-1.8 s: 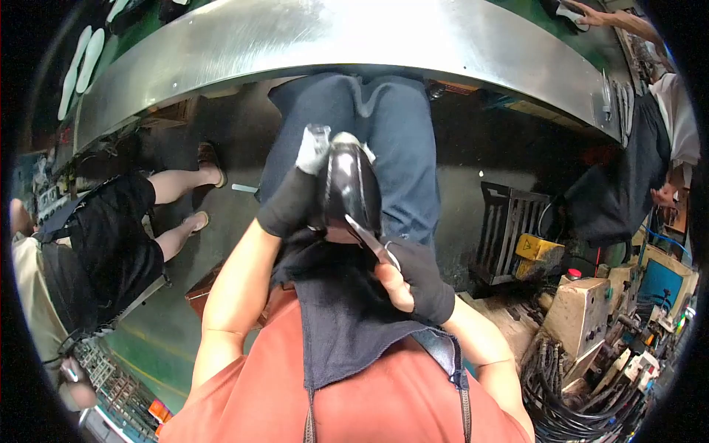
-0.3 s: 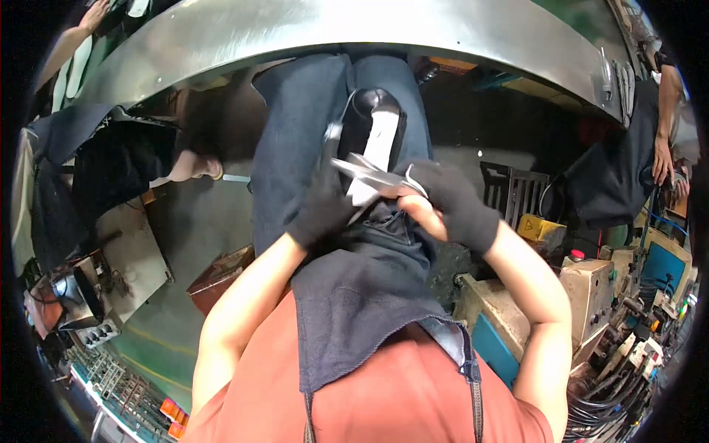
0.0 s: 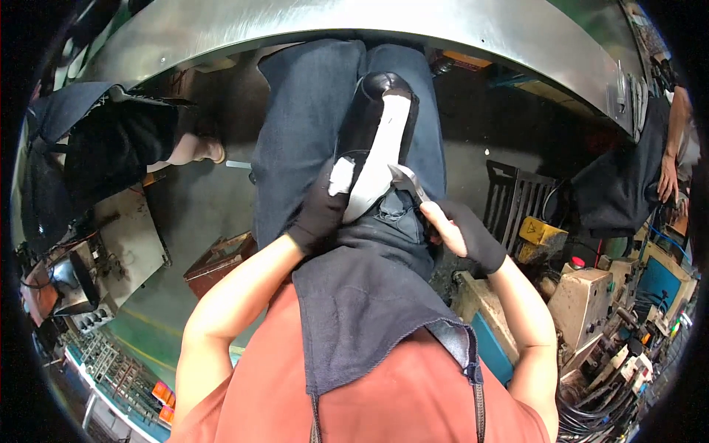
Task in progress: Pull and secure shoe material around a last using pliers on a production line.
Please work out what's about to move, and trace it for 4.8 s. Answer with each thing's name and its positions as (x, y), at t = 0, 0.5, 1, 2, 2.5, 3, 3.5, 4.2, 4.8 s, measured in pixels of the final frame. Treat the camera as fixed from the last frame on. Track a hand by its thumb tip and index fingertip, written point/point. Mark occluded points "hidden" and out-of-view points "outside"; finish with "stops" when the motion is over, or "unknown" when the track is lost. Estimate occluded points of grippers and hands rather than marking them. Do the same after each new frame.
metal lasting pliers: (414, 186) (387, 200) (438, 216) (407, 200) (357, 267) (396, 149) (363, 202) (411, 139) (398, 138)
black shoe on a last: (379, 144) (382, 141) (337, 190) (381, 128) (372, 128) (376, 131) (383, 127) (380, 135) (379, 137)
left hand: (349, 164)/(354, 166) (374, 203)/(340, 149) (294, 233)/(283, 165) (352, 179)/(343, 161) (357, 157)/(341, 124) (345, 118)/(370, 125) (372, 174)/(370, 157) (388, 173)/(377, 122) (391, 170)/(370, 116)
right hand: (424, 208)/(427, 226) (406, 222)/(411, 224) (443, 244)/(446, 254) (419, 204)/(432, 205) (373, 254)/(389, 232) (407, 171)/(416, 177) (403, 205)/(418, 186) (427, 167)/(436, 173) (413, 159)/(419, 168)

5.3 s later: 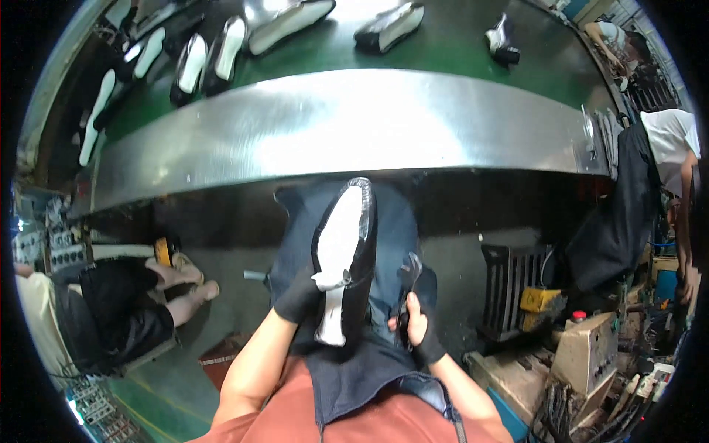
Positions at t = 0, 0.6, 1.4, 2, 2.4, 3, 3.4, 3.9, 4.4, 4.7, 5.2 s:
metal lasting pliers: (408, 286) (391, 239) (402, 256) (361, 290) (359, 287) (359, 306) (347, 303) (381, 389) (385, 391) (370, 358) (400, 256)
black shoe on a last: (346, 257) (478, 22) (478, 22) (478, 22) (478, 22) (478, 22) (478, 22) hidden hidden hidden hidden
black shoe on a last: (390, 28) (404, 13) (291, 230) (334, 275) (339, 289) (330, 287) (328, 287) (343, 353) (347, 348) (343, 320) (361, 276)
left hand: (345, 272)/(344, 242) (428, 63)/(425, 49) (256, 223)/(243, 179) (305, 208)/(345, 218) (307, 229)/(358, 235) (282, 232)/(335, 254) (290, 236)/(336, 259) (303, 320)/(351, 325) (295, 322)/(356, 302) (302, 261)/(351, 267) (354, 282)/(337, 252)
right hand: (413, 293)/(391, 321) (398, 244)/(383, 268) (405, 260)/(387, 286) (370, 315)/(361, 317) (360, 301)/(357, 319) (361, 329)/(362, 335) (349, 327)/(343, 314) (375, 392)/(382, 375) (375, 388)/(381, 369) (363, 368)/(375, 353) (406, 266)/(397, 282)

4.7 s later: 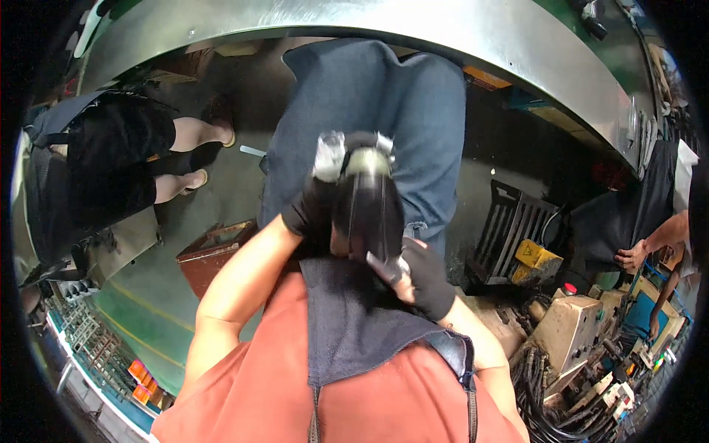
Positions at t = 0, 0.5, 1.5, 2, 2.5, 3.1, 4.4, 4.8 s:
metal lasting pliers: (389, 269) (447, 148) (466, 156) (399, 218) (405, 191) (385, 221) (421, 184) (381, 215)
black shoe on a last: (367, 213) (393, 162) (398, 149) (389, 150) (400, 151) (405, 152) (411, 137) (393, 129)
left hand: (327, 126)/(386, 147) (382, 169)/(366, 129) (397, 146)/(380, 103) (360, 184)/(364, 175) (388, 218)/(370, 162) (388, 220)/(359, 156) (395, 182)/(384, 141) (386, 157)/(366, 117)
right hand: (380, 281)/(395, 263) (455, 160)/(434, 180) (475, 184)/(497, 180) (412, 233)/(416, 241) (412, 222)/(429, 222) (391, 267)/(412, 251) (432, 197)/(452, 183) (405, 228)/(430, 219)

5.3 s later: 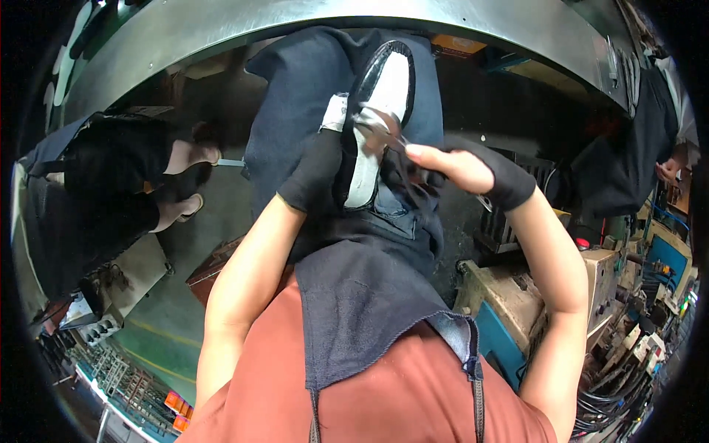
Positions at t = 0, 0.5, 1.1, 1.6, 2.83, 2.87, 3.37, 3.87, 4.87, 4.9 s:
metal lasting pliers: (393, 140) (346, 198) (362, 159) (457, 159) (391, 117) (395, 119) (347, 154) (376, 150) (398, 116) (398, 118)
black shoe on a last: (377, 122) (376, 113) (359, 122) (356, 139) (358, 128) (361, 129) (334, 135) (346, 130) outside outside
left hand: (335, 105)/(374, 117) (372, 128)/(363, 97) (364, 202)/(342, 152) (326, 204)/(311, 134) (358, 109)/(350, 105) (357, 91)/(362, 108) (346, 136)/(315, 88) (330, 67)/(346, 49) outside outside
right hand: (413, 152)/(412, 183) (391, 205)/(409, 167) (393, 174)/(399, 177) (461, 170)/(427, 194) (406, 133)/(428, 121) (407, 134)/(430, 120) (368, 173)/(415, 156) (390, 166)/(399, 173) (405, 118)/(387, 143) (407, 119)/(387, 143)

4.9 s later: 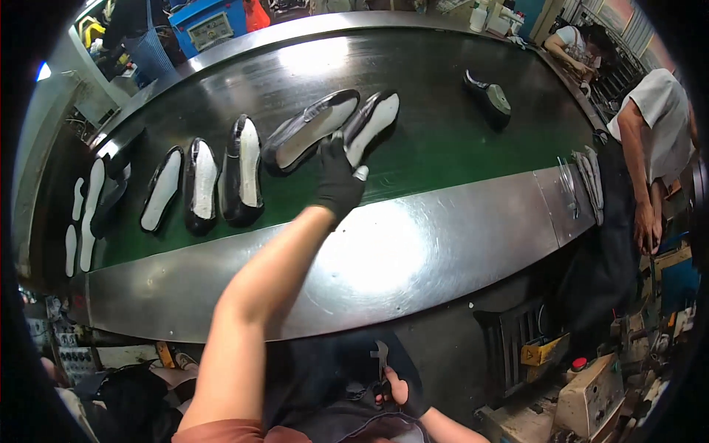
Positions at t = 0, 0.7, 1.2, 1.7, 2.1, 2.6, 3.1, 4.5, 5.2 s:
metal lasting pliers: (382, 365) (377, 374) (387, 392) (360, 416) (328, 416) outside outside (376, 391) (379, 424)
black shoe on a last: (310, 130) (318, 131) (249, 386) (304, 416) (307, 433) outside outside (355, 394) (357, 401)
left hand: (365, 164)/(349, 139) (330, 163)/(293, 147) (212, 380)/(198, 352) (293, 376)/(307, 358) (273, 394)/(312, 381) outside outside (344, 390)/(333, 366) (345, 433)/(336, 413)
right hand: (388, 369)/(377, 384) (384, 376)/(374, 400) (393, 396)/(378, 413) (362, 434)/(354, 437) (333, 433)/(327, 439) outside outside (387, 401)/(401, 399) (387, 435)/(396, 431)

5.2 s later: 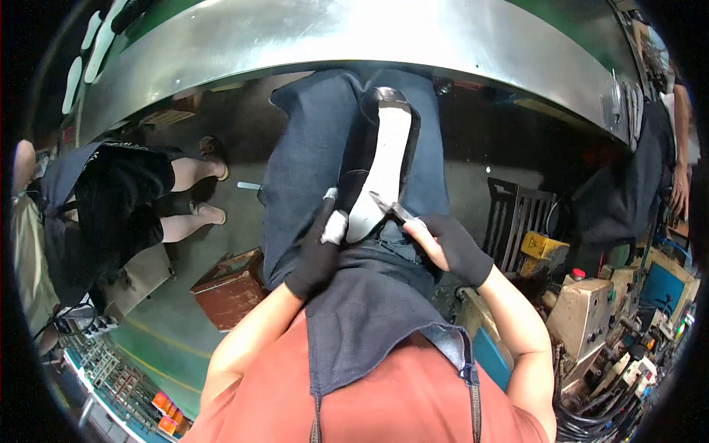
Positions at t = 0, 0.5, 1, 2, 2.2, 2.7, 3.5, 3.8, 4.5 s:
metal lasting pliers: (397, 212) (347, 250) (400, 222) (366, 238) (355, 276) (418, 206) (382, 205) (389, 198) (401, 179)
black shoe on a last: (379, 163) (377, 155) (379, 153) (385, 158) (383, 158) (366, 173) (386, 159) (376, 148) (372, 147)
left hand: (350, 215)/(341, 190) (374, 231)/(361, 191) (360, 210)/(355, 188) (360, 235)/(350, 189) (369, 234)/(336, 184) (331, 244)/(311, 193) (374, 220)/(345, 171) (349, 183)/(350, 161) (335, 126)/(368, 130)
right hand: (407, 227)/(414, 232) (384, 262)/(393, 249) (405, 249)/(412, 255) (376, 266)/(400, 253) (371, 280)/(393, 263) (424, 233)/(428, 240) (399, 218)/(428, 213) (407, 209)/(427, 199) (414, 198)/(416, 211)

